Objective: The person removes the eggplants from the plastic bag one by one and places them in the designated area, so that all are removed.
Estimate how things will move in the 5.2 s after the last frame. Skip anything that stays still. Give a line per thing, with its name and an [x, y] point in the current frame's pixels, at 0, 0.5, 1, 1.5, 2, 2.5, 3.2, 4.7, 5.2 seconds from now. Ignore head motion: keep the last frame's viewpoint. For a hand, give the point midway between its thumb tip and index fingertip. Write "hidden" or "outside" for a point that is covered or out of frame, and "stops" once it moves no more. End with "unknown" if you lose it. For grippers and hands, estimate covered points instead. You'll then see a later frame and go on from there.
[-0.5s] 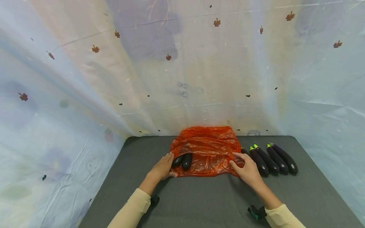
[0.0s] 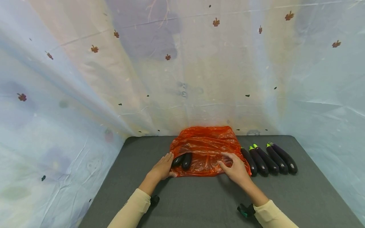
dark purple eggplant with bright green stem: [187, 160] [187, 160] [187, 160] [187, 160] [187, 160] [187, 160] [188, 160] [193, 161] [196, 161]
right hand: [217, 159] [205, 162] [194, 164] [188, 165] [185, 165] [185, 165] [185, 165] [192, 166] [198, 166]

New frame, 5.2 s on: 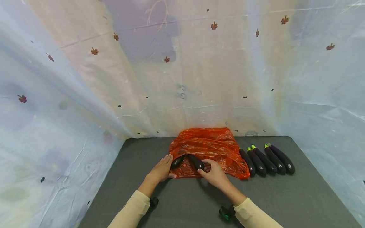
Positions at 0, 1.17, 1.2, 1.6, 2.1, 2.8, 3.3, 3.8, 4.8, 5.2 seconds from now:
dark purple eggplant with bright green stem: [195, 161] [210, 161] [211, 161] [217, 160] [227, 159] [240, 155] [252, 152] [262, 149] [282, 148] [288, 151]
right hand: [197, 167] [216, 166] [216, 166] [223, 166] [233, 165] [248, 162] [259, 159] [268, 156] [290, 157] [297, 159]

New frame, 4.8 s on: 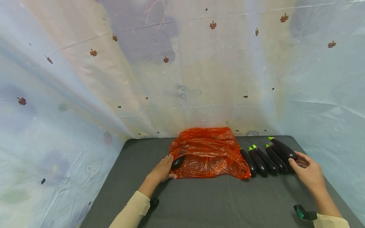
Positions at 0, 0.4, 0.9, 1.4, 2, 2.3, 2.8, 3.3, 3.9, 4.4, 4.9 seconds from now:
dark purple eggplant with bright green stem: [283, 148] [290, 151] [294, 155] [295, 157] stops
right hand: [291, 157] [298, 159] [303, 162] [305, 165] [304, 170] [304, 170] [306, 168] [298, 161] [267, 158] [241, 161] [221, 163]

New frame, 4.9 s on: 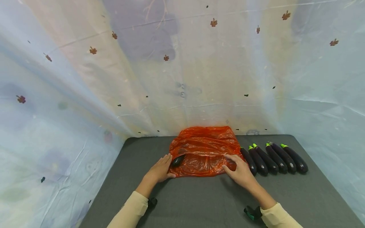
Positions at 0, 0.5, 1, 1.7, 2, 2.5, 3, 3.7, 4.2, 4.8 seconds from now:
right hand: [221, 162] [205, 163] [191, 162] [183, 163] [180, 164] [176, 163] stops

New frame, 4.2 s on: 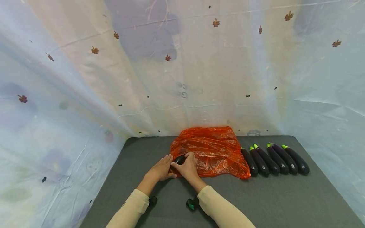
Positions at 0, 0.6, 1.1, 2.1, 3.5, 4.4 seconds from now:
long dark purple eggplant with pale stem: [180, 160] [181, 160] [182, 160] [184, 160] [193, 159] [204, 159]
right hand: [176, 161] [177, 161] [178, 162] [182, 164] [197, 161] [212, 162]

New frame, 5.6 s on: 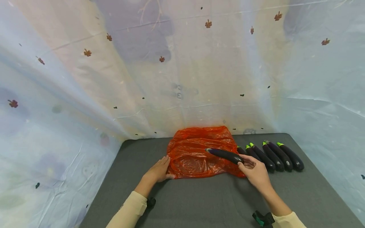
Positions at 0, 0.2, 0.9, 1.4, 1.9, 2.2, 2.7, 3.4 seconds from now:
long dark purple eggplant with pale stem: [226, 155] [234, 153] [262, 147] [281, 144] [296, 146] [300, 149] [299, 152] hidden
right hand: [237, 160] [245, 158] [274, 154] [293, 153] [309, 155] [312, 157] [311, 161] unknown

